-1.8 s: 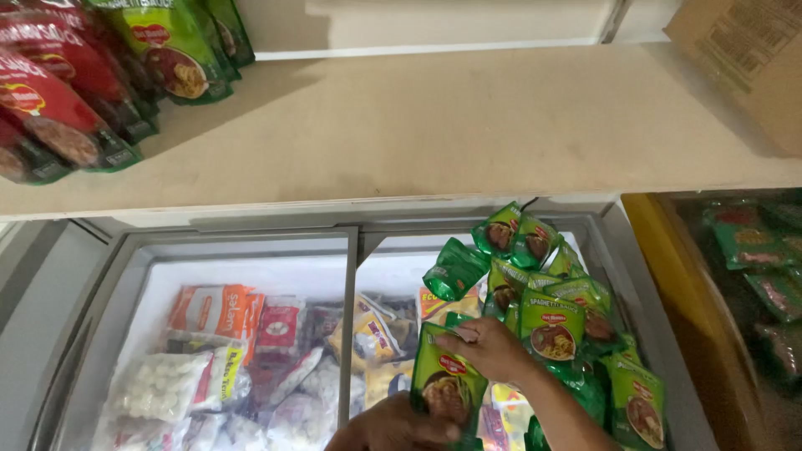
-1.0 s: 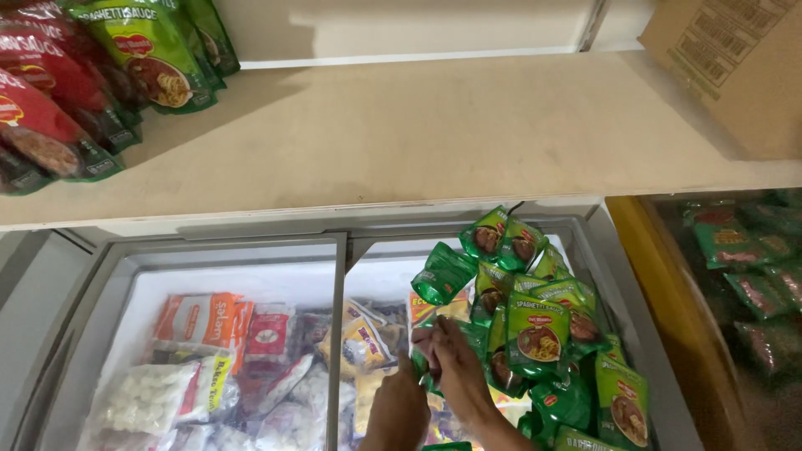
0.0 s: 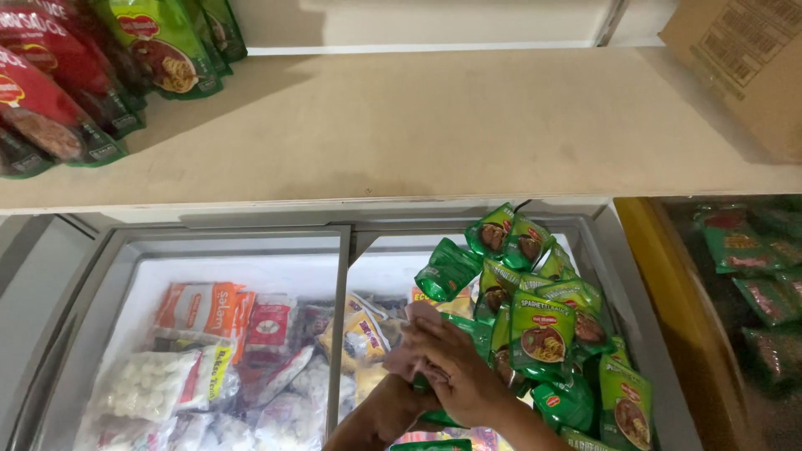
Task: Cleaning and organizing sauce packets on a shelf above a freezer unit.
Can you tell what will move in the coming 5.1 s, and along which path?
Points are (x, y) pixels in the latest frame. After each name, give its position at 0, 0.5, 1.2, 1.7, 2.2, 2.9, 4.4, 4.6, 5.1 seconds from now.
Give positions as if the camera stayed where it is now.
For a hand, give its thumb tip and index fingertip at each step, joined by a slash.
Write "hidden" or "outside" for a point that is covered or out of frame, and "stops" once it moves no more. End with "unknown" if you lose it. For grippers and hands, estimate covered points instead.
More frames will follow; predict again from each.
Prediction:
pink cloth: (411, 345) (447, 317) (422, 375) (440, 345) (436, 377) (471, 372) (277, 82) (271, 80) (299, 110)
green barbeque sauce pouch: (436, 395) (446, 387) (388, 351) (409, 341) (414, 330) (419, 368) (126, 51) (149, 53) (199, 65)
left hand: (444, 395)/(444, 367) (425, 358)/(444, 381) (367, 332)/(392, 330) (381, 329)/(411, 351) (431, 335)/(386, 325) (422, 380)/(422, 343) (285, 181)/(276, 161) (324, 191)/(316, 167) unknown
right hand: (422, 364)/(405, 343) (449, 311)/(442, 306) (422, 392)/(421, 351) (430, 358)/(434, 347) (431, 361)/(430, 349) (458, 327)/(443, 335) (261, 30)/(263, 46) (258, 28)/(264, 38) (279, 119)/(296, 101)

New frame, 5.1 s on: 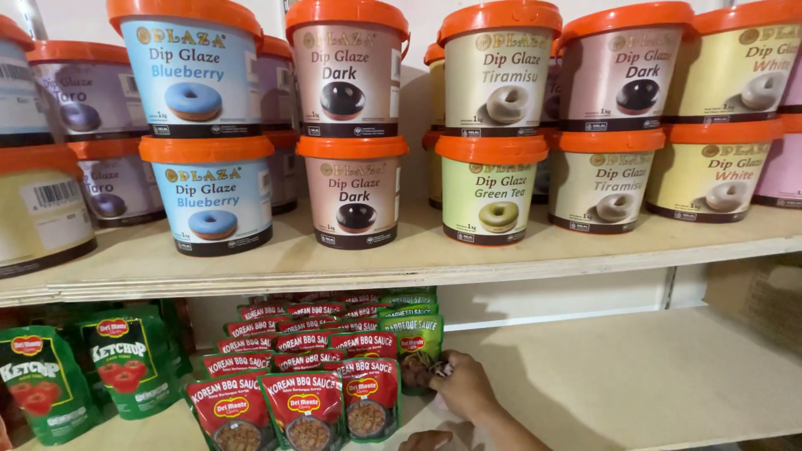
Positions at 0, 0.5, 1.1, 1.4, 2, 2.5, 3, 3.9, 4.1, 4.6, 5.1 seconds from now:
pink cloth: (442, 370) (444, 378) (640, 408) outside outside outside outside outside outside outside outside
right hand: (429, 379)/(436, 362) (432, 386)/(438, 369) (644, 424)/(617, 399) outside outside outside outside outside outside outside outside

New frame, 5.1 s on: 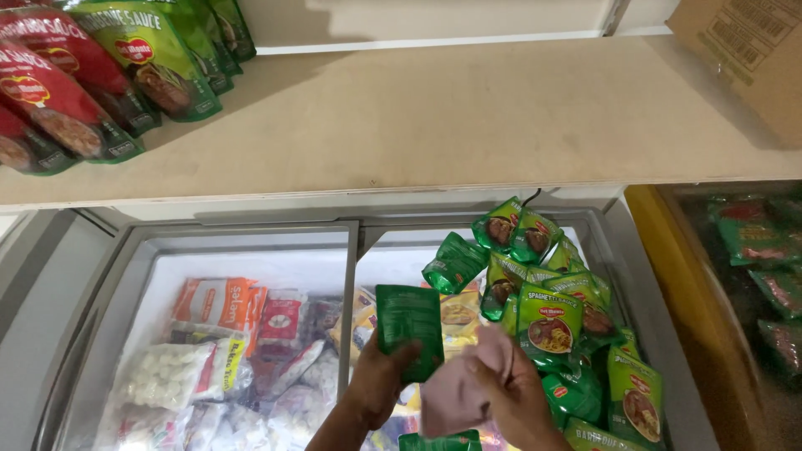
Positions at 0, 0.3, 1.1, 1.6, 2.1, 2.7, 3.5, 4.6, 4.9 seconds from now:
pink cloth: (461, 386) (486, 342) (416, 379) (436, 380) (398, 364) (367, 360) (277, 140) (248, 177) (355, 279)
green barbeque sauce pouch: (410, 331) (457, 369) (411, 386) (395, 348) (337, 342) (278, 340) (164, 93) (156, 111) (156, 111)
left hand: (420, 348)/(416, 324) (468, 414)/(466, 352) (405, 353)/(426, 361) (388, 334)/(409, 338) (338, 335)/(355, 329) (279, 388)/(309, 352) (244, 203)/(221, 163) (238, 204)/(221, 167) (271, 285)/(270, 264)
right hand: (462, 374)/(457, 364) (478, 323)/(459, 302) (425, 385)/(408, 356) (435, 359)/(443, 326) (387, 384)/(399, 330) (347, 294)/(350, 317) (244, 65)/(251, 85) (250, 179)/(259, 157) (346, 294)/(344, 280)

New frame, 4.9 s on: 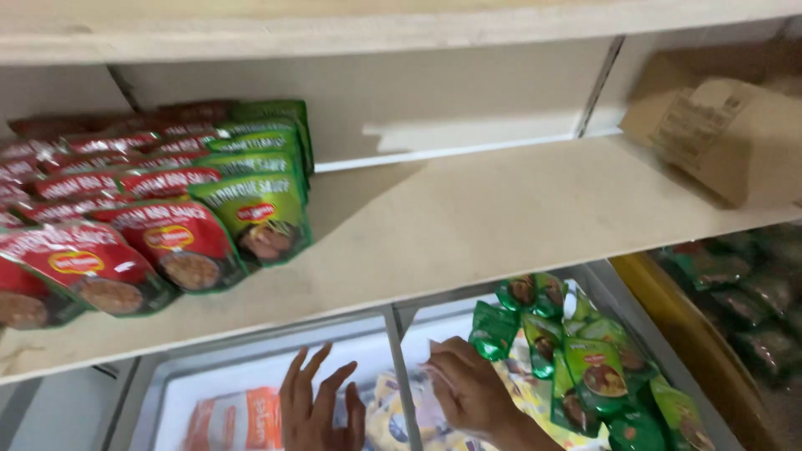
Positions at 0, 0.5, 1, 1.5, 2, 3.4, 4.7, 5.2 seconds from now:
pink cloth: (436, 363) outside outside (517, 418) (511, 439) (496, 356) outside (510, 381)
green barbeque sauce pouch: hidden outside outside outside (491, 448) (513, 430) (463, 439) (468, 445)
left hand: (351, 386)/(351, 365) outside outside outside outside/(459, 416) (541, 450)/(531, 424) (468, 432)/(483, 432) outside
right hand: (430, 380)/(425, 366) outside (532, 445)/(523, 438) (518, 411)/(502, 392) outside/(501, 429) (526, 397)/(507, 368) outside (479, 367)/(464, 375)

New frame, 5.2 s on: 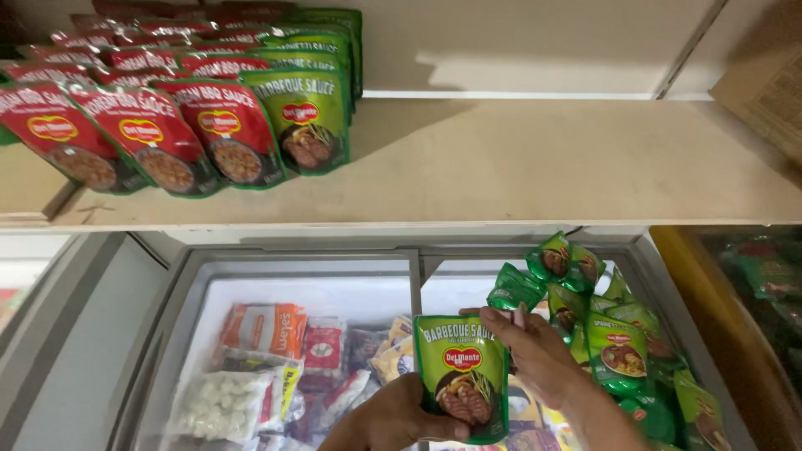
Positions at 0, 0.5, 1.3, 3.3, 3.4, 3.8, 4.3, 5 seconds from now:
pink cloth: (516, 328) (410, 154) (394, 189) (518, 417) (517, 417) (535, 360) (542, 361) (548, 325)
green barbeque sauce pouch: (462, 376) (326, 206) (290, 154) (365, 158) stops
green barbeque sauce pouch: hidden hidden hidden hidden outside (526, 347) (563, 318) (566, 383)
dark green sauce pouch: hidden hidden hidden hidden hidden (487, 342) (549, 333) (549, 333)
left hand: (463, 417)/(470, 392) (329, 239)/(332, 231) (292, 146)/(280, 129) unknown
right hand: (488, 308)/(472, 317) (373, 169)/(374, 171) (374, 196)/(386, 175) (518, 426)/(511, 411) (518, 421)/(512, 408) (536, 358)/(532, 343) (525, 363)/(513, 361) (551, 336)/(543, 302)

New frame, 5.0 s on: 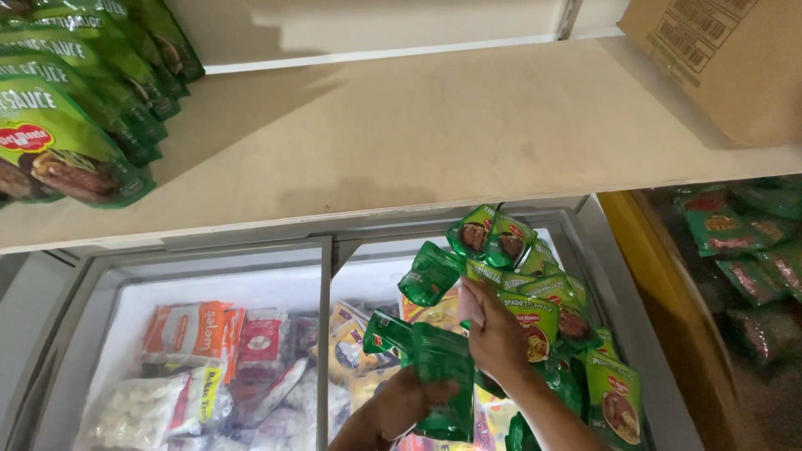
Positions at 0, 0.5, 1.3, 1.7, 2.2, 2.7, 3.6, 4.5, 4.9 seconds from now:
pink cloth: (470, 303) (418, 357) (493, 353) (434, 358) (471, 323) (433, 333) (431, 365) (495, 335) (426, 250)
green barbeque sauce pouch: (444, 380) (409, 370) (427, 334) (412, 341) (433, 354) (396, 329) (403, 319) (429, 345) (357, 254)
left hand: (452, 387)/(461, 375) (414, 334)/(430, 346) (444, 351)/(444, 328) (434, 363)/(433, 333) (450, 385)/(456, 340) (409, 328)/(422, 320) (425, 323)/(419, 312) (416, 406)/(434, 361) (337, 306)/(353, 264)
right hand: (474, 315)/(465, 279) (434, 377)/(423, 334) (470, 349)/(476, 327) (455, 363)/(427, 329) (460, 313)/(461, 326) (432, 361)/(435, 345) (446, 379)/(430, 361) (477, 283)/(469, 310) (379, 211)/(376, 218)

